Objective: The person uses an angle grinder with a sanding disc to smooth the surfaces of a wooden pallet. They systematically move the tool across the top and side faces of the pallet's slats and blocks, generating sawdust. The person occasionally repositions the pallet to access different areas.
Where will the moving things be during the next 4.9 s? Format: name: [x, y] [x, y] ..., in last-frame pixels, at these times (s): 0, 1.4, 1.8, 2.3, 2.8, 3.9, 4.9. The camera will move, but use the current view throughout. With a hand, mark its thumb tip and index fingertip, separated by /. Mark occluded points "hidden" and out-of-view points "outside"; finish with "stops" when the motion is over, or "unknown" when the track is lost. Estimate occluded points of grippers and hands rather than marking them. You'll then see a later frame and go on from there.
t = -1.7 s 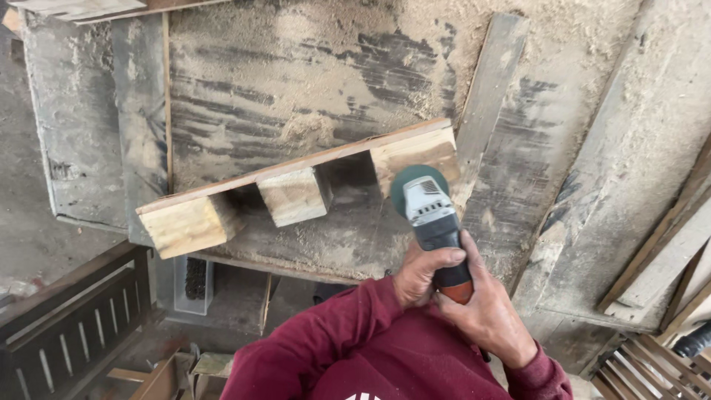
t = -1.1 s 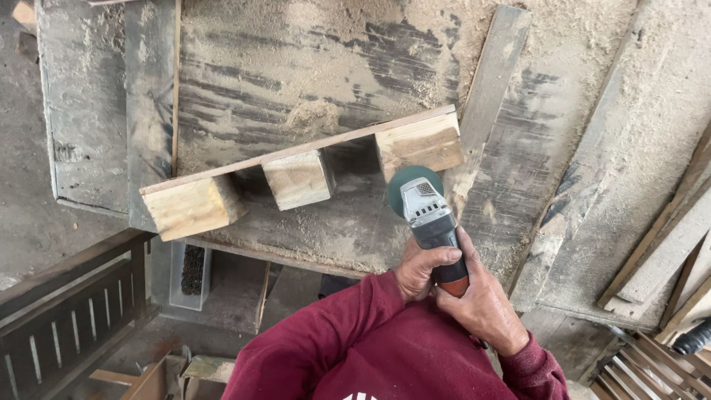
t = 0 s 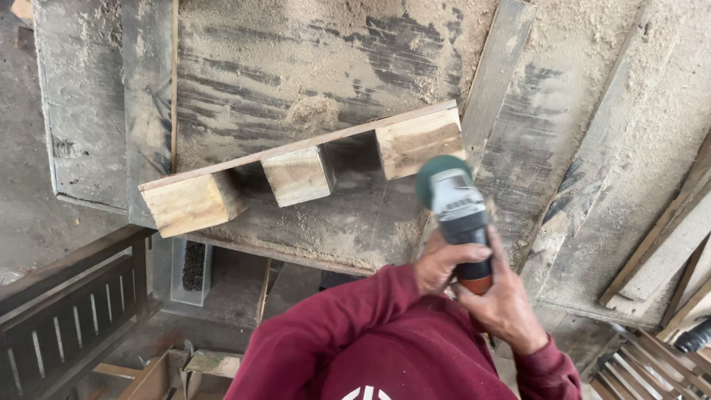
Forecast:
angle grinder with green sanding disc: [463, 224] [452, 207] [492, 199] [430, 211] [472, 196] [500, 178] [459, 174]
left hand: [483, 253]/[482, 224] [474, 225]/[474, 207] [512, 217]/[513, 201] [451, 229]/[451, 210] [492, 214]/[495, 200] [522, 194]/[518, 175] [482, 185]/[486, 176]
right hand: [457, 285]/[496, 221] [457, 268]/[487, 197] [484, 254]/[530, 197] [439, 276]/[466, 205] [466, 255]/[509, 193] [493, 237]/[539, 175] [460, 234]/[490, 168]

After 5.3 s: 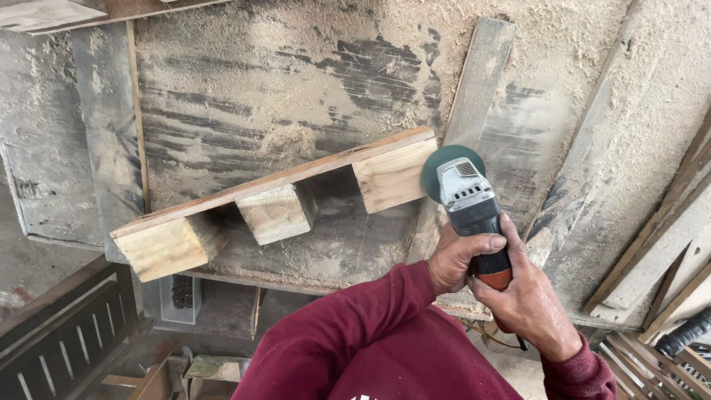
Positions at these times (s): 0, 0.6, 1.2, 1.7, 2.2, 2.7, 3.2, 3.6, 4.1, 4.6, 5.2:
angle grinder with green sanding disc: [475, 219] [404, 233] [447, 235] [493, 237] [456, 202] [446, 274] [436, 289] [401, 287] [478, 299] [484, 271] [480, 245]
left hand: [498, 239]/[500, 220] [429, 253]/[433, 233] [469, 255]/[470, 233] [517, 264]/[515, 242] [479, 226]/[478, 206] [467, 300]/[468, 281] [455, 320]/[455, 291] [420, 309]/[419, 279] [491, 328]/[496, 291] [426, 350]/[440, 304] [419, 328]/[423, 288]
right hand: [474, 280]/[510, 207] [421, 303]/[437, 228] [450, 295]/[480, 224] [483, 300]/[526, 233] [459, 272]/[494, 195] [437, 332]/[479, 270] [425, 344]/[470, 283] [407, 340]/[434, 274] [454, 316]/[479, 290] [469, 285]/[479, 260] [471, 255]/[473, 236]

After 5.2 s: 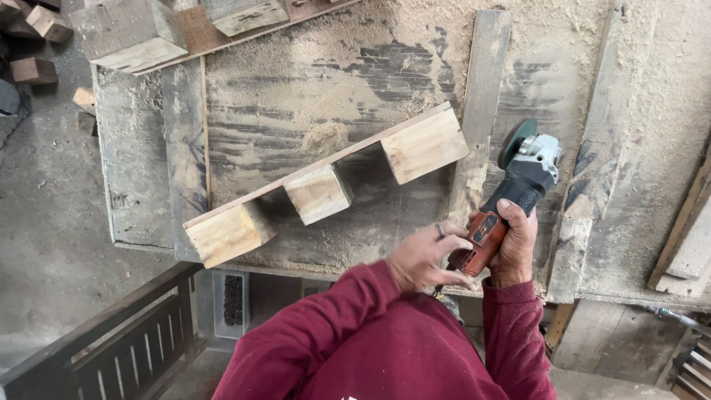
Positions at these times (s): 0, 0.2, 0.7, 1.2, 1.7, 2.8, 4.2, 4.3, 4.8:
angle grinder with green sanding disc: [513, 197] [512, 196] [494, 193] [466, 189] [465, 201] [471, 211] [436, 213] [444, 215] [525, 237]
wooden pallet slat with three blocks: [317, 189] [317, 189] [294, 152] [290, 151] [320, 165] [317, 191] stops
left hand: [465, 285]/[464, 247] [433, 203]/[417, 158] [381, 105]/[368, 91] [316, 179]/[298, 111] [319, 167]/[306, 122] [313, 217]/[285, 215] [317, 213]/[305, 156] [322, 219]/[305, 159] [430, 172]/[425, 99]
right hand: [505, 204]/[505, 194] [502, 204]/[500, 195] [485, 201]/[489, 192] [456, 199]/[457, 189] [455, 212]/[460, 196] [457, 226]/[473, 198] [424, 226]/[437, 203] [431, 233]/[441, 209] [506, 248]/[525, 225]

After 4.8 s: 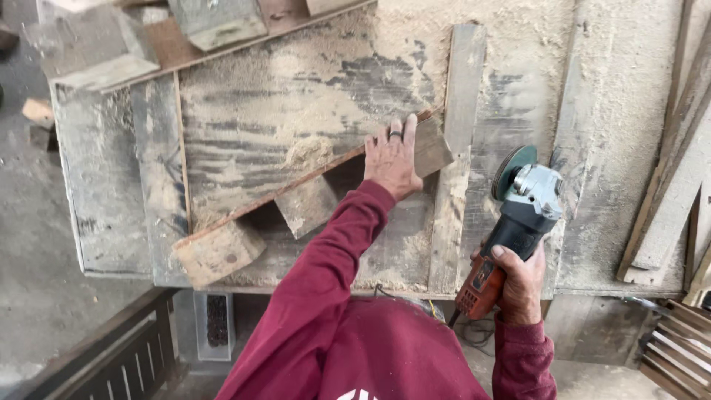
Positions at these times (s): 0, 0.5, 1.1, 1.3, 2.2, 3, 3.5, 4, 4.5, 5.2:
angle grinder with green sanding disc: [512, 237] [498, 237] [378, 271] [357, 286] [221, 303] [228, 328] [221, 327] [214, 324] [202, 304] [204, 317]
wooden pallet slat with three blocks: [306, 200] [299, 201] [273, 214] stops
left hand: [416, 180]/[408, 113] [424, 187]/[394, 139] [394, 281]/[388, 254] [371, 297]/[370, 274] [267, 375]/[226, 352] [232, 334]/[237, 313] [216, 336]/[225, 314] [208, 333]/[218, 311] [198, 311]/[207, 291] [200, 313]/[208, 291]
right hand: [497, 248]/[509, 225] [487, 259]/[495, 225] [384, 309]/[380, 261] [367, 335]/[362, 271] [213, 338]/[235, 280] [254, 376]/[237, 305] [249, 371]/[239, 295] [248, 365]/[232, 290] [237, 345]/[220, 273] [230, 355]/[201, 288]

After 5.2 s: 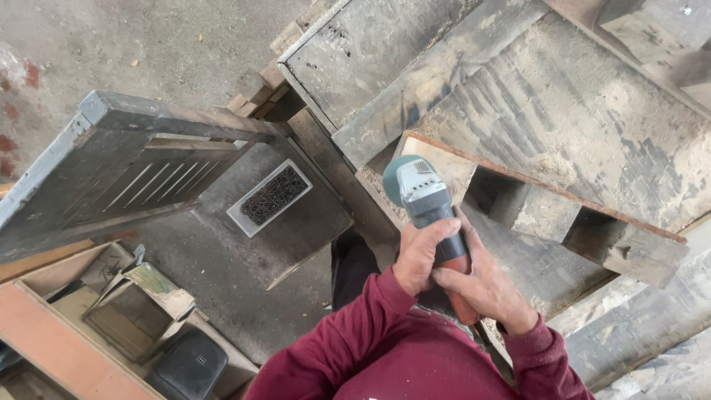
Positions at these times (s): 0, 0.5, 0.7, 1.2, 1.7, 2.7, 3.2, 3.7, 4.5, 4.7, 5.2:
angle grinder with green sanding disc: [434, 220] [461, 208] [478, 210] [506, 216] [455, 198] [478, 232] [460, 252] [481, 251] [479, 272] [463, 259] [405, 229]
left hand: [452, 219]/[455, 205] [474, 215]/[476, 203] [494, 219]/[495, 209] [522, 227]/[522, 218] [466, 201]/[468, 192] [495, 242]/[494, 231] [479, 264]/[479, 251] [505, 264]/[502, 252] [503, 292]/[492, 266] [484, 272]/[479, 256] [424, 240]/[423, 227]
right hand: [436, 270]/[456, 198] [457, 264]/[487, 198] [472, 266]/[505, 205] [490, 271]/[532, 214] [450, 254]/[482, 190] [461, 282]/[501, 230] [447, 304]/[484, 249] [465, 303]/[496, 246] [461, 322]/[492, 269] [443, 304]/[482, 251] [396, 285]/[432, 221]

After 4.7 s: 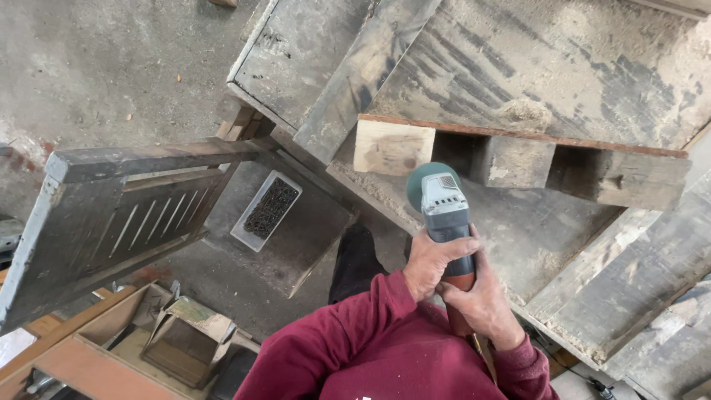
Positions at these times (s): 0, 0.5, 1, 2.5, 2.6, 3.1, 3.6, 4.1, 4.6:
angle grinder with green sanding disc: [450, 234] [384, 221] [419, 227] [372, 176] [375, 173] [382, 188] [374, 193] [373, 204] [393, 202]
left hand: [472, 243]/[466, 227] [403, 227]/[402, 214] [437, 237]/[434, 221] [387, 178]/[392, 172] [388, 178]/[393, 172] [397, 192]/[401, 183] [390, 193]/[392, 181] [390, 205]/[392, 192] [411, 206]/[412, 195]
right hand: [440, 284]/[469, 222] [388, 277]/[410, 206] [413, 280]/[444, 217] [377, 230]/[400, 164] [381, 232]/[405, 165] [385, 246]/[410, 175] [380, 247]/[398, 173] [382, 258]/[399, 183] [399, 259]/[421, 189]

